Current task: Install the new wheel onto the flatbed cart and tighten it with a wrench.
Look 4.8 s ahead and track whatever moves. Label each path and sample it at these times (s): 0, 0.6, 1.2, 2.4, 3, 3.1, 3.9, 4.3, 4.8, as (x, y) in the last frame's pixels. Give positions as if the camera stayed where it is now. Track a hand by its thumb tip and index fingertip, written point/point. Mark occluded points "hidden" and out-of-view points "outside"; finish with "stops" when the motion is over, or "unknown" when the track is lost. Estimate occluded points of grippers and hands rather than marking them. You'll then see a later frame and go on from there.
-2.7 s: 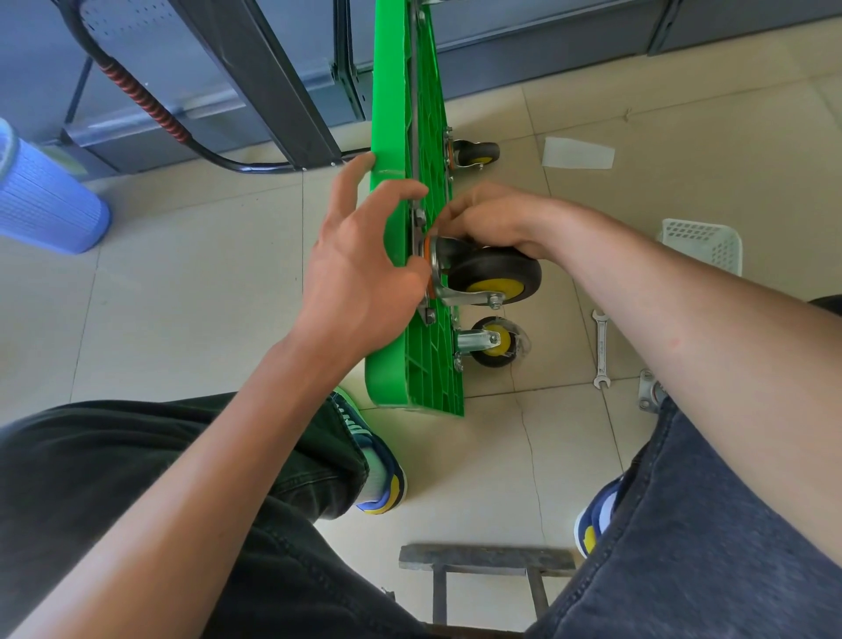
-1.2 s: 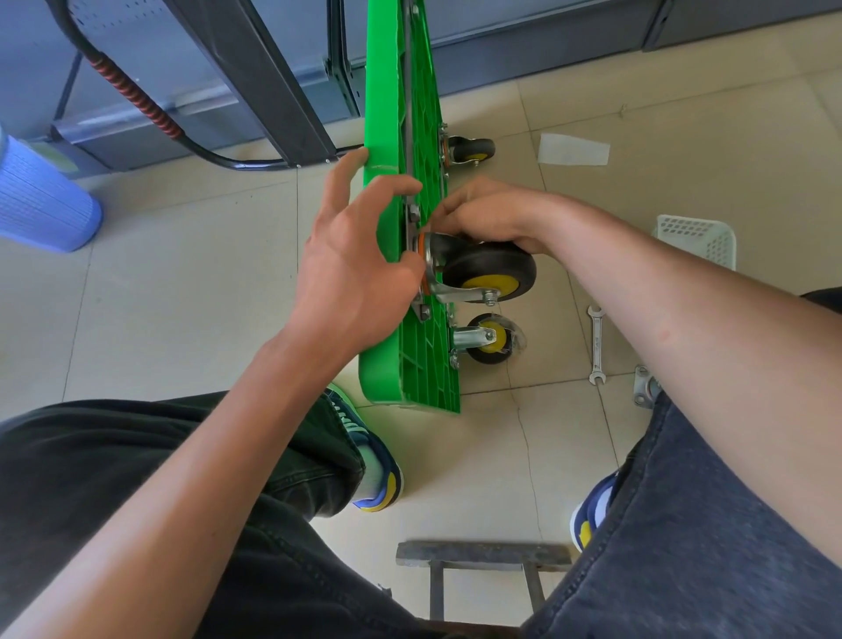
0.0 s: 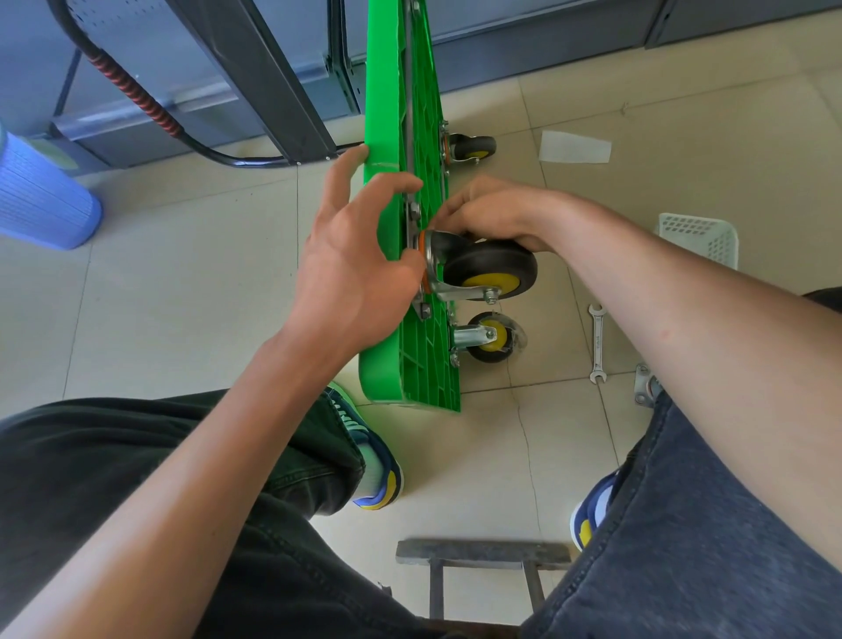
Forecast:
right hand: (438, 240)/(425, 236) (437, 239)/(424, 234) (437, 234)/(425, 234) (432, 243)/(427, 245) (422, 228)/(427, 239) (420, 227)/(425, 243) (430, 236)/(434, 252) (428, 230)/(429, 244) (423, 222)/(430, 238)

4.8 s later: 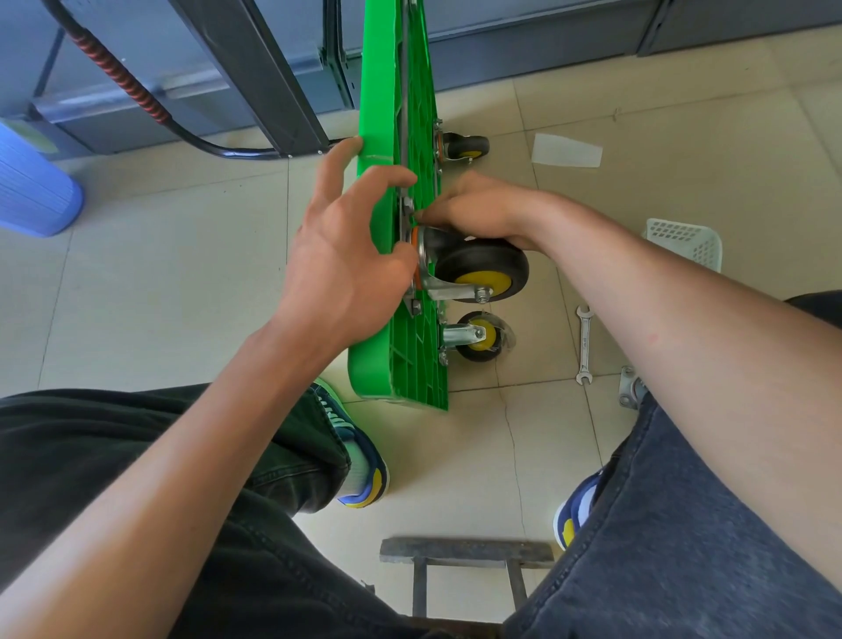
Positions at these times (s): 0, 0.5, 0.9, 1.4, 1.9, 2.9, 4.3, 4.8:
right hand: (416, 218)/(422, 234) (427, 235)/(430, 248) (420, 227)/(422, 246) (425, 239)/(421, 245) (425, 231)/(425, 243) (424, 230)/(427, 254) (422, 237)/(423, 259) (425, 229)/(425, 254)

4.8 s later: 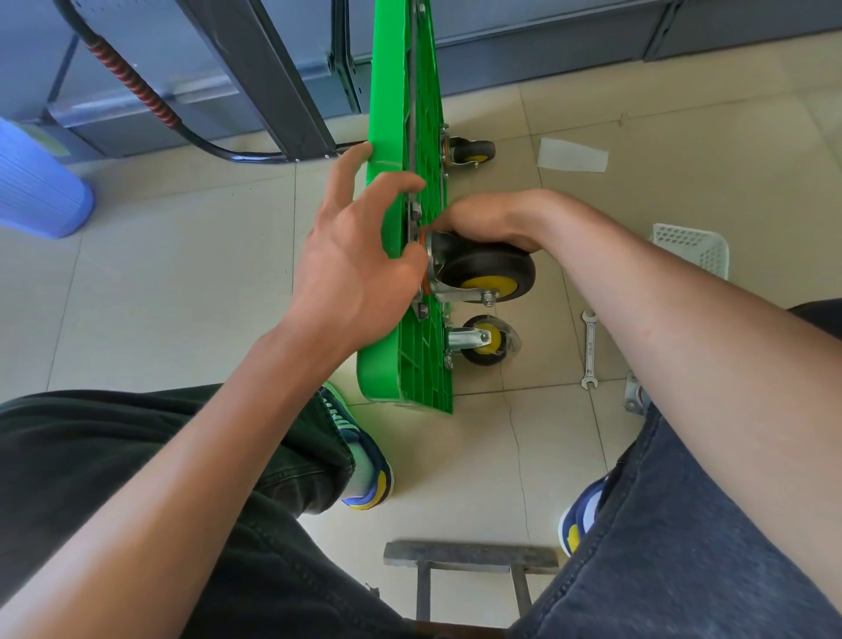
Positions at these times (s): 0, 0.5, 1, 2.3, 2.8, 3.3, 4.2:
silver open-end wrench: (589, 350) (589, 350) (589, 350) (588, 347) (581, 368) (582, 369) (467, 343)
left hand: (413, 246)/(422, 188) (437, 225)/(441, 171) (610, 337)/(615, 302) (557, 368)/(554, 371) (549, 400)/(546, 396) (545, 417)/(561, 405) (396, 303)/(412, 280)
right hand: (432, 234)/(432, 259) (480, 215)/(471, 224) (613, 291)/(596, 294) (592, 361)/(593, 358) (577, 385)/(566, 373) (585, 357)/(568, 362) (473, 354)/(473, 325)

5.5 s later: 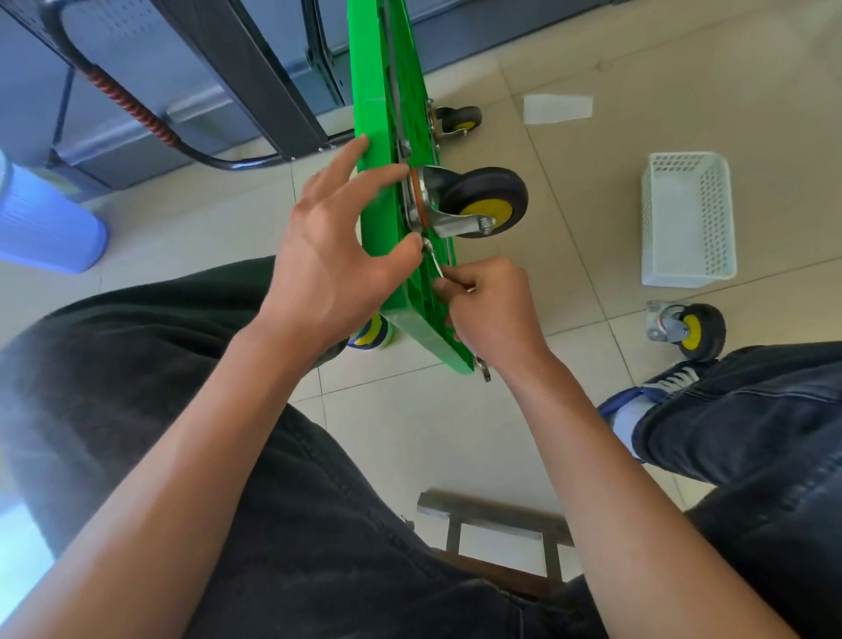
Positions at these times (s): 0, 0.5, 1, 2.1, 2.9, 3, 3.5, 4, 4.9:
silver open-end wrench: (455, 306) (461, 308) (460, 286) (443, 308) (468, 284) (464, 284) (452, 286) (452, 285) (441, 308)
left hand: (412, 232)/(407, 165) (390, 239)/(389, 164) (387, 239)/(384, 165) (394, 238)/(390, 168) stops
right hand: (442, 283)/(431, 290) (441, 282)/(436, 289) (455, 289)/(453, 263) (429, 281)/(426, 294) (461, 281)/(455, 266) (457, 281)/(451, 263) (444, 285)/(442, 264) (444, 286)/(444, 264) (429, 289)/(429, 276)

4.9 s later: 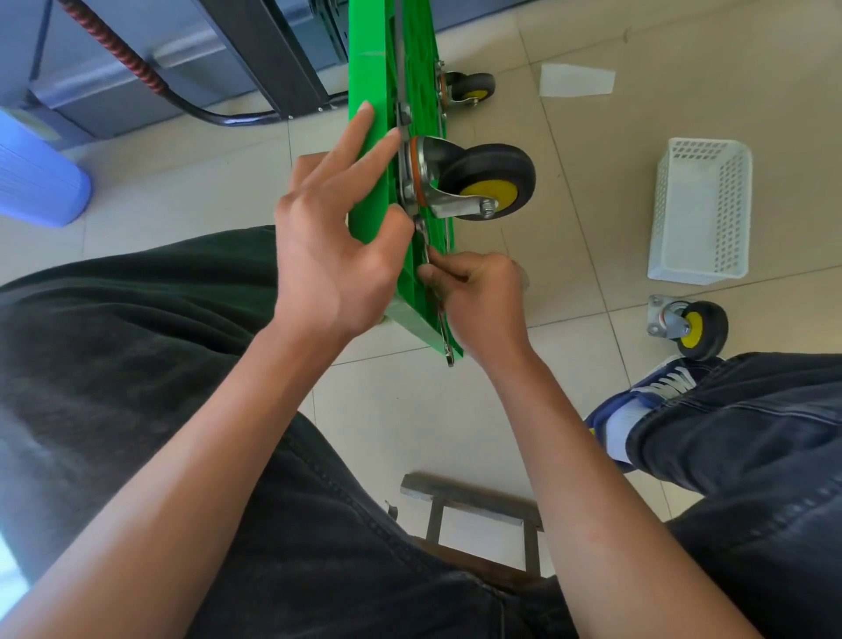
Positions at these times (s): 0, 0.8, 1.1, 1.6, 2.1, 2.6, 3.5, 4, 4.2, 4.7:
silver open-end wrench: (435, 292) (483, 292) (469, 271) (457, 268) (446, 267) (460, 289) (464, 264) (449, 270) (448, 272) (454, 287)
right hand: (424, 271)/(425, 257) (459, 257)/(452, 266) (466, 267)/(462, 248) (454, 265)/(454, 241) (441, 264)/(442, 242) (439, 248)/(437, 268) (461, 258)/(454, 242) (441, 262)/(438, 245) (442, 259)/(437, 246) (437, 236)/(435, 266)

